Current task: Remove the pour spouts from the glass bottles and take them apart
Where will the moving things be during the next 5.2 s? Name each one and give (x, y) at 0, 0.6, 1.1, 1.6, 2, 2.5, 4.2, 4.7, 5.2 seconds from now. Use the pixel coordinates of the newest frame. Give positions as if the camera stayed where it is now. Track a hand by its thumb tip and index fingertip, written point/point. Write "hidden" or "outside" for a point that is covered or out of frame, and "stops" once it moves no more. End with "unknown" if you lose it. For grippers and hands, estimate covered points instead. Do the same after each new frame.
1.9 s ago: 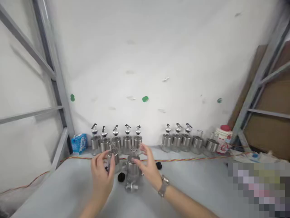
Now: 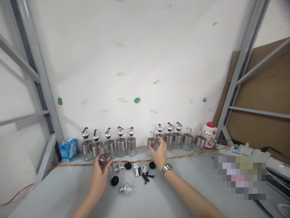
glass bottle with steel sleeve: (105, 159) (106, 159) (105, 158) (120, 165) (146, 143) (142, 142) stops
chrome pour spout with black lever: (160, 128) (160, 128) (160, 128) (160, 128) (160, 128) (160, 128) (160, 128) (160, 128) (170, 129)
black spout stopper: (160, 131) (160, 131) (160, 131) (160, 131) (160, 131) (160, 131) (160, 131) (160, 131) (155, 138)
chrome spout body with clear stem: (126, 189) (126, 189) (126, 189) (126, 189) (125, 190) (127, 177) (123, 174) stops
left hand: (110, 161)/(103, 153) (111, 162)/(102, 154) (110, 162)/(101, 152) (118, 174)/(114, 155) (125, 198)/(116, 158) (128, 181)/(118, 159) unknown
right hand: (151, 145)/(159, 137) (150, 151)/(150, 147) (126, 159)/(128, 146) (119, 178)/(120, 157) (143, 146)/(148, 136) (140, 144)/(142, 135) (163, 140)/(167, 133) (158, 141)/(162, 134) (161, 140)/(171, 133)

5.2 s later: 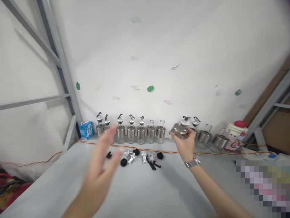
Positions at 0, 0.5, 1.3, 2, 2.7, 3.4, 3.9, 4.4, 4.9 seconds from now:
glass bottle with steel sleeve: (179, 131) (146, 153) (152, 172) (149, 167) (151, 173) (154, 180) (157, 180) (154, 177) (154, 179)
chrome pour spout with black lever: (185, 122) (159, 135) (172, 151) (167, 150) (167, 148) (173, 153) (171, 152) (170, 151) (175, 154)
black spout stopper: (166, 129) (156, 139) hidden hidden hidden (169, 158) hidden hidden hidden
left hand: (121, 146)/(116, 131) (145, 165)/(144, 149) (152, 191)/(150, 173) (142, 180)/(144, 158) unknown
right hand: (173, 133)/(186, 127) (145, 161)/(151, 147) (164, 150)/(166, 152) (162, 148)/(166, 157) (163, 149)/(163, 153) (169, 158)/(165, 154) (162, 151)/(169, 159) (167, 154)/(163, 152) (167, 153)/(169, 154)

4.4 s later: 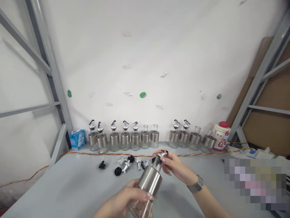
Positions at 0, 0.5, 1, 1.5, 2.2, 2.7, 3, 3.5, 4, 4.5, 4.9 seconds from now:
glass bottle with steel sleeve: (149, 183) (149, 186) (150, 184) (148, 182) (145, 188) (144, 183) (134, 162) (96, 146) (136, 169) (141, 172) (142, 171)
chrome pour spout with black lever: (163, 156) (167, 158) (160, 156) (165, 152) (166, 155) (163, 151) (170, 144) (159, 152) (155, 161) (155, 168) (157, 169)
black spout stopper: hidden hidden hidden (162, 157) (163, 162) (161, 157) (171, 148) (159, 157) hidden hidden hidden
left hand: (146, 196)/(151, 187) (141, 190)/(153, 198) (150, 196)/(151, 186) (139, 184)/(156, 197) (131, 192)/(150, 196) (136, 194)/(146, 187) (139, 171)/(133, 159) (110, 149)/(101, 146) (146, 178)/(141, 165) (144, 183)/(139, 159) (145, 183)/(139, 158)
right hand: (161, 158)/(157, 156) (161, 158)/(163, 159) (156, 155)/(163, 163) (162, 152)/(160, 157) (166, 161)/(159, 159) (165, 152)/(159, 154) (173, 142)/(166, 147) (160, 151)/(157, 155) (149, 167)/(151, 166) (143, 174)/(151, 172) (143, 173)/(153, 172)

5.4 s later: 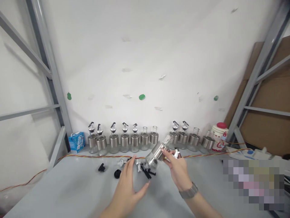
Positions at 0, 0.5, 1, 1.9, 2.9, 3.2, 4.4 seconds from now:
glass bottle with steel sleeve: (158, 152) (165, 141) stops
chrome pour spout with black lever: (177, 154) (172, 139) (168, 146) (138, 169) (137, 179) (136, 174) (138, 177)
black spout stopper: hidden hidden (170, 148) (142, 172) (141, 182) (140, 177) (142, 180)
left hand: (144, 182)/(134, 157) (139, 177)/(134, 156) (139, 177)/(137, 159) (135, 168)/(135, 179) (137, 168)/(132, 182) (135, 166)/(132, 179) (136, 169)/(133, 183)
right hand: (164, 151)/(170, 154) (164, 139)/(170, 141) (162, 146)/(166, 141) (140, 179)/(138, 174) (141, 186)/(139, 189) (140, 183)/(138, 184) (140, 188)/(140, 187)

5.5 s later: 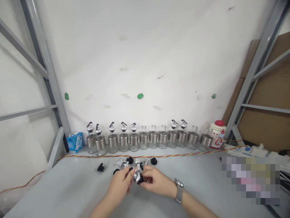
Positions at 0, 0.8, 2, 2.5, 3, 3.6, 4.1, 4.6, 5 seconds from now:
chrome pour spout with black lever: (136, 176) (128, 167) (138, 168) (138, 171) (141, 168) (141, 171) (142, 173) (141, 173) (143, 169)
black spout stopper: (141, 179) (148, 164) (156, 169) stops
left hand: (135, 168)/(132, 181) (129, 159)/(126, 174) (138, 172)/(134, 176) (137, 173)/(133, 177) (134, 167)/(134, 177) (138, 164)/(135, 176) (140, 167)/(136, 178) (137, 164)/(137, 177) (136, 168)/(137, 176)
right hand: (142, 183)/(139, 183) (149, 167)/(153, 173) (142, 164)/(140, 173) (142, 164)/(137, 172) (145, 162)/(142, 170) (145, 167)/(144, 177) (145, 169)/(143, 176) (145, 169)/(143, 177) (145, 162)/(142, 172)

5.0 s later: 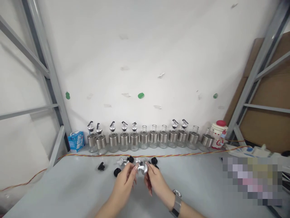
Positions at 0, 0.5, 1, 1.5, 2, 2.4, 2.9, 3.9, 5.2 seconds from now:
chrome pour spout with black lever: (143, 168) (143, 176) (143, 179) (143, 178) (144, 174) (143, 176) (143, 176) (145, 174) (145, 177)
left hand: (136, 167)/(137, 175) (140, 174)/(139, 181) (141, 176)/(138, 181) (140, 172)/(137, 182) (140, 171)/(137, 181) (139, 174)/(138, 182) (140, 171)/(138, 181) (143, 172)/(141, 181) (141, 177)/(141, 182)
right hand: (145, 161)/(142, 172) (142, 163)/(140, 171) (140, 164)/(141, 177) (141, 163)/(141, 177) (142, 161)/(142, 171) (143, 162)/(141, 175) (143, 163)/(142, 173) (142, 162)/(146, 172) (142, 165)/(144, 175)

